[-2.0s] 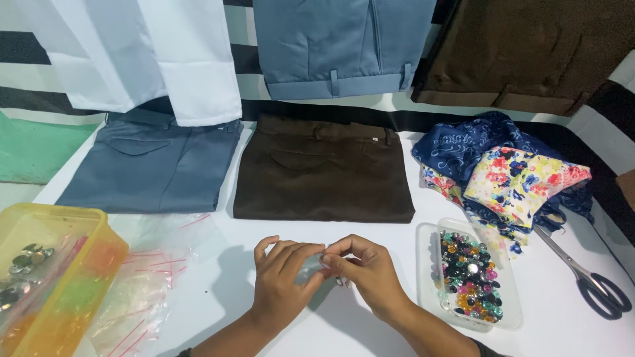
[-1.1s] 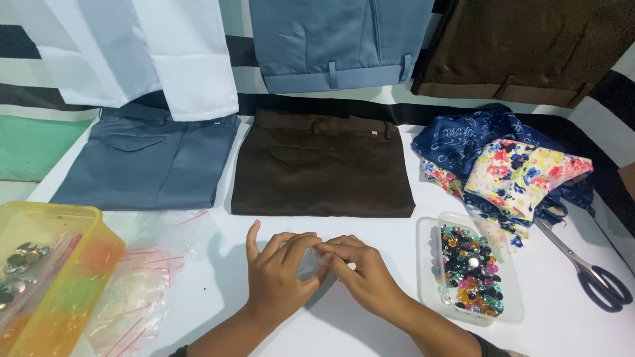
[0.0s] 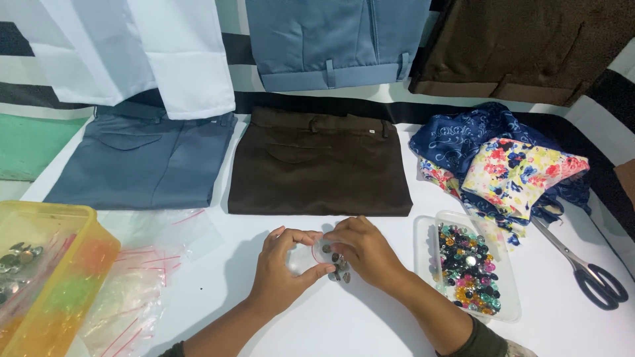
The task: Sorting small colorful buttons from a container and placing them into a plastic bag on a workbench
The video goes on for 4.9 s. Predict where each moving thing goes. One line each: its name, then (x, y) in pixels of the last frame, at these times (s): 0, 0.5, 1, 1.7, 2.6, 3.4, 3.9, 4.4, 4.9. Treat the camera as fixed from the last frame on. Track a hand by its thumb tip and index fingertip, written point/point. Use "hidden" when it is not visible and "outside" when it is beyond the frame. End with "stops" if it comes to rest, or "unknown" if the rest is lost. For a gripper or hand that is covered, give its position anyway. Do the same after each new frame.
small clear zip bag: (303, 258) (304, 257) (304, 257) (305, 258) (291, 248) (302, 250) stops
silver button: (327, 248) (332, 231) (323, 241) hidden hidden hidden hidden hidden hidden
silver button: (335, 258) hidden hidden hidden (336, 258) (330, 239) hidden hidden hidden
silver button: (347, 259) (347, 259) (347, 259) (347, 259) (347, 259) (347, 259) (347, 259) (344, 259) (325, 240)
left hand: (332, 269)/(310, 247) (331, 267)/(313, 246) (332, 266)/(315, 245) (330, 262)/(321, 238) (320, 260)/(309, 223) (324, 264)/(314, 224) (327, 266)/(315, 226) stops
right hand: (335, 245)/(323, 235) (336, 232)/(334, 229) (329, 244)/(325, 241) (328, 253)/(324, 251) (342, 260)/(334, 252) (329, 243)/(329, 237) (340, 240)/(337, 239) (348, 257)/(345, 261) (331, 243)/(324, 235)

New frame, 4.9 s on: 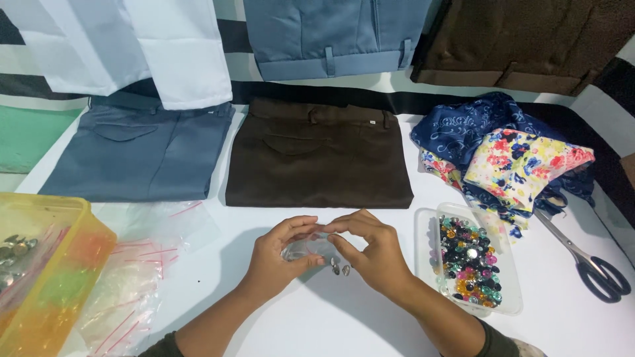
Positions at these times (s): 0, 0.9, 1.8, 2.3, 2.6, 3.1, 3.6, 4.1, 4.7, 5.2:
silver button: (335, 269) hidden (333, 258) (329, 246) (326, 237) hidden hidden hidden hidden hidden
silver button: (346, 270) (346, 270) (346, 270) (346, 270) (346, 270) (346, 270) (342, 266) (340, 252) (335, 242) hidden
right hand: (330, 238)/(323, 229) (331, 264)/(327, 261) (338, 260)/(328, 255) (339, 246)/(333, 250) (329, 242)/(322, 237) (346, 254)/(338, 250) (349, 260)/(342, 271) (344, 253)/(334, 250) (339, 244)/(332, 240) (363, 262)/(352, 270)

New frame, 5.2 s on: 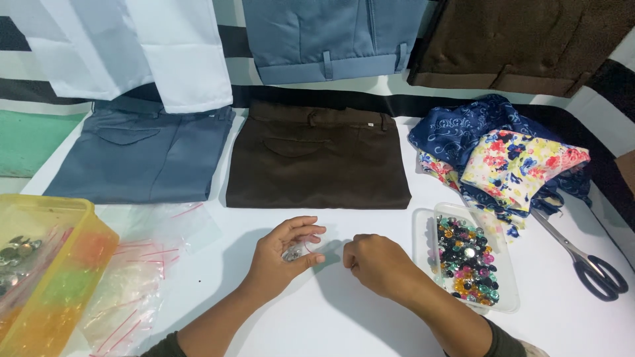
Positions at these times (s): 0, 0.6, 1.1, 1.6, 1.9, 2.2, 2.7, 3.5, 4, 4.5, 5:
small clear zip bag: (300, 249) (306, 249) (309, 251) (314, 268) (291, 264) (219, 300) outside (26, 262) hidden hidden hidden
silver button: (351, 265) (328, 239) hidden hidden hidden hidden hidden hidden hidden hidden hidden
left hand: (324, 258)/(316, 222) (324, 258)/(319, 221) (318, 249)/(319, 222) (320, 248)/(324, 238) (278, 250)/(286, 241) (199, 287)/(206, 276) outside outside (97, 256)/(101, 254) (386, 256)/(385, 257) (450, 238)/(455, 230)
right hand: (362, 262)/(351, 270) (332, 239)/(328, 234) (326, 250)/(321, 244) (316, 246)/(319, 226) (280, 286)/(279, 248) (226, 311)/(225, 299) (9, 288)/(5, 273) (66, 248)/(63, 250) (176, 265)/(163, 271) (449, 246)/(432, 234) (466, 240)/(459, 231)

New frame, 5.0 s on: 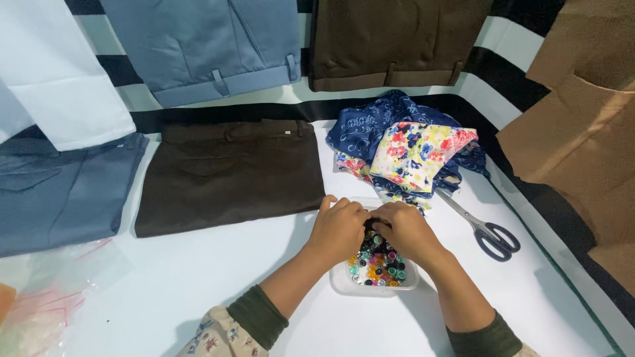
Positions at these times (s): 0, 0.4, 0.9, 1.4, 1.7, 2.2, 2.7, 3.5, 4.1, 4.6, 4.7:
dark shiny round button: hidden hidden hidden hidden hidden hidden hidden hidden (371, 229) (358, 232) (349, 235)
left hand: (362, 227)/(366, 219) (356, 239)/(355, 234) (358, 249)/(360, 243) (368, 239)/(366, 225) (364, 235)/(364, 233) (364, 242)/(367, 241) (364, 240)/(367, 237) (364, 239)/(366, 236) (369, 229)/(372, 225) (354, 228)/(361, 223) (343, 238)/(349, 226)
right hand: (375, 226)/(370, 219) (369, 233)/(360, 227) (372, 252)/(366, 240) (371, 232)/(370, 227) (378, 248)/(372, 238) (379, 262)/(378, 255) (389, 258)/(381, 251) (382, 261)/(379, 257) (373, 228)/(370, 227) (363, 228)/(361, 224) (354, 231)/(351, 232)

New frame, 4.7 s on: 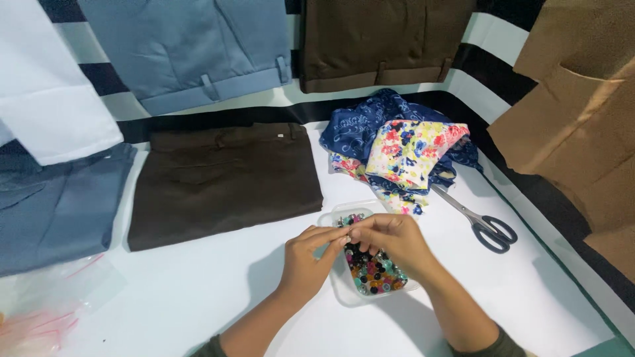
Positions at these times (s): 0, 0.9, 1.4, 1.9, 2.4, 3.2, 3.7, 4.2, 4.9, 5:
dark shiny round button: (348, 236) (235, 271) stops
left hand: (343, 239)/(348, 228) (227, 274)/(236, 268) (258, 278)/(269, 262) (371, 259)/(379, 259) (356, 249)/(360, 245) (359, 238)/(364, 236) (361, 257)/(365, 239) (360, 255)/(365, 253) (364, 247)/(368, 239) (365, 257)/(368, 248)
right hand: (354, 232)/(350, 233) (244, 266)/(243, 269) (293, 255)/(288, 244) (396, 272)/(387, 261) (380, 244)/(376, 242) (375, 253)/(370, 247) (384, 234)/(374, 224) (380, 248)/(372, 240) (385, 249)/(376, 238) (388, 255)/(378, 243)

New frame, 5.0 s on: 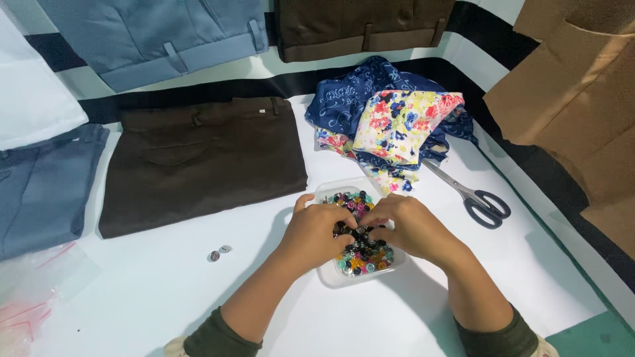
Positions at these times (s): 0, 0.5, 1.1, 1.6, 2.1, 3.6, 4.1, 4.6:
left hand: (348, 240)/(350, 231) (356, 230)/(356, 218) (348, 219)/(351, 215) (338, 216)/(343, 213) (332, 217)/(336, 215) (334, 220)/(339, 218) (333, 216)/(341, 203) (342, 215)/(343, 205)
right hand: (372, 238)/(361, 225) (363, 230)/(360, 222) (363, 226)/(363, 219) (350, 253)/(350, 235) (337, 258)/(337, 238) (349, 217)/(345, 215) (357, 203)/(350, 205) (346, 208)/(341, 212)

